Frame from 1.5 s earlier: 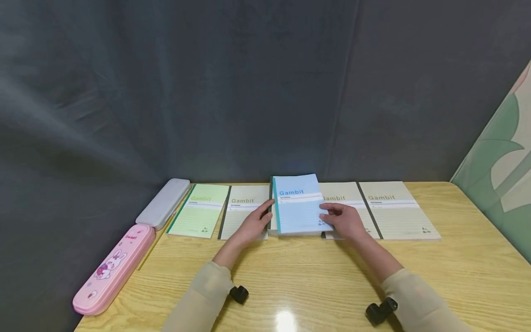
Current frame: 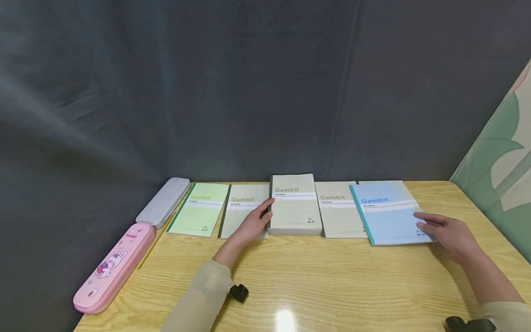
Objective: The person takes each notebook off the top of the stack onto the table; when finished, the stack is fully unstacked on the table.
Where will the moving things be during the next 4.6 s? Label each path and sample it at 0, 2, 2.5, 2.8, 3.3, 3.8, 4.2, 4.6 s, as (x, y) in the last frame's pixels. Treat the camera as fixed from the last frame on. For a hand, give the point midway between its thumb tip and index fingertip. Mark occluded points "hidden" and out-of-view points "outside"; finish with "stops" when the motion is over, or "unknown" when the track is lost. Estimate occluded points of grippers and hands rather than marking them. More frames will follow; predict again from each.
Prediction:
blue Gambit notebook: (392, 212) hidden hidden (447, 209) (455, 209) stops

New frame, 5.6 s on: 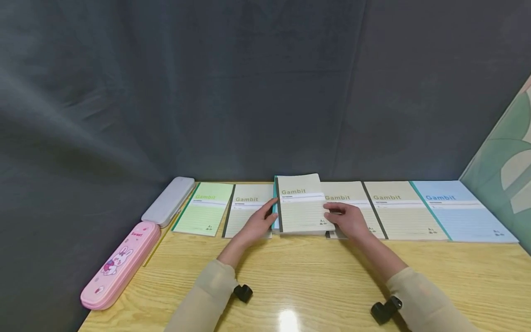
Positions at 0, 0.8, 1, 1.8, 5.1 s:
beige Gambit notebook: (304, 203) (323, 211) (333, 213) (387, 234) (504, 288)
right hand: (330, 211) (352, 216) (363, 219) (418, 241) unknown

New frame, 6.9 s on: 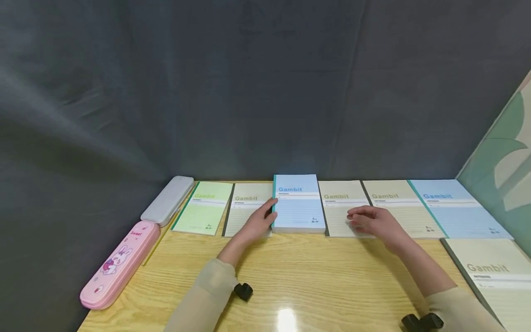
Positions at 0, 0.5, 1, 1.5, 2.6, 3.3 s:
blue Gambit notebook: (298, 202) (298, 202) (298, 202) (298, 202) (313, 208) (337, 217)
right hand: (356, 216) (333, 211) (323, 210) (324, 211) (338, 217) (364, 227)

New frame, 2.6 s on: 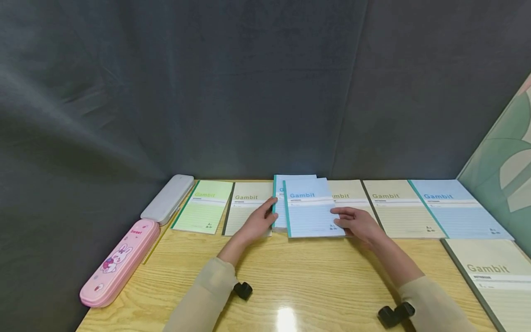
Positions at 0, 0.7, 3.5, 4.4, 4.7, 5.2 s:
blue Gambit notebook: (314, 207) (337, 216) hidden (437, 284) stops
right hand: (338, 217) (365, 227) unknown

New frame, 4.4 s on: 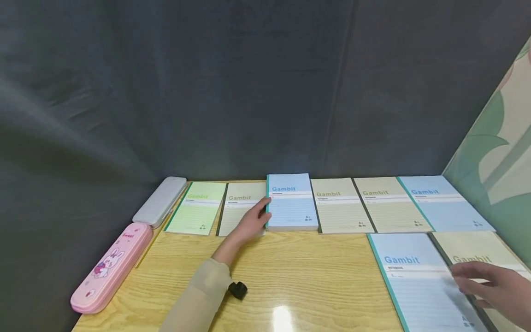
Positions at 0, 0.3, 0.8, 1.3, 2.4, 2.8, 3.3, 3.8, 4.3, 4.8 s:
blue Gambit notebook: (291, 200) (291, 200) (291, 200) (291, 200) (292, 201) (295, 201) (298, 204) (314, 208) (330, 225) (345, 246)
right hand: (455, 278) (413, 250) (353, 222) (322, 212) (316, 210) (321, 209) (324, 211) (339, 216) (359, 236) (375, 257)

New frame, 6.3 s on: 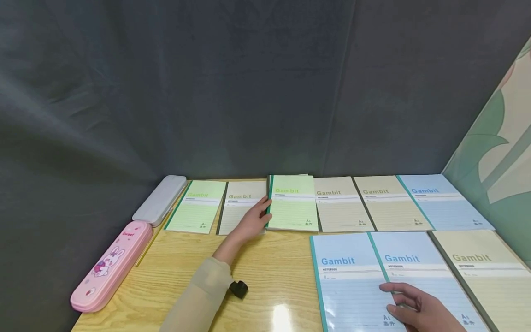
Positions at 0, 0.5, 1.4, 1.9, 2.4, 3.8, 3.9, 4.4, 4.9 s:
green Gambit notebook: (293, 202) (293, 202) (293, 202) (293, 202) (292, 201) (290, 203) (290, 203) (285, 200) (279, 210)
left hand: (278, 206) (278, 206) (278, 205) (280, 208) (280, 207) (274, 208) (274, 208) (269, 207) (265, 220)
right hand: (387, 299) (385, 293) (369, 268) (332, 231) (318, 211) stops

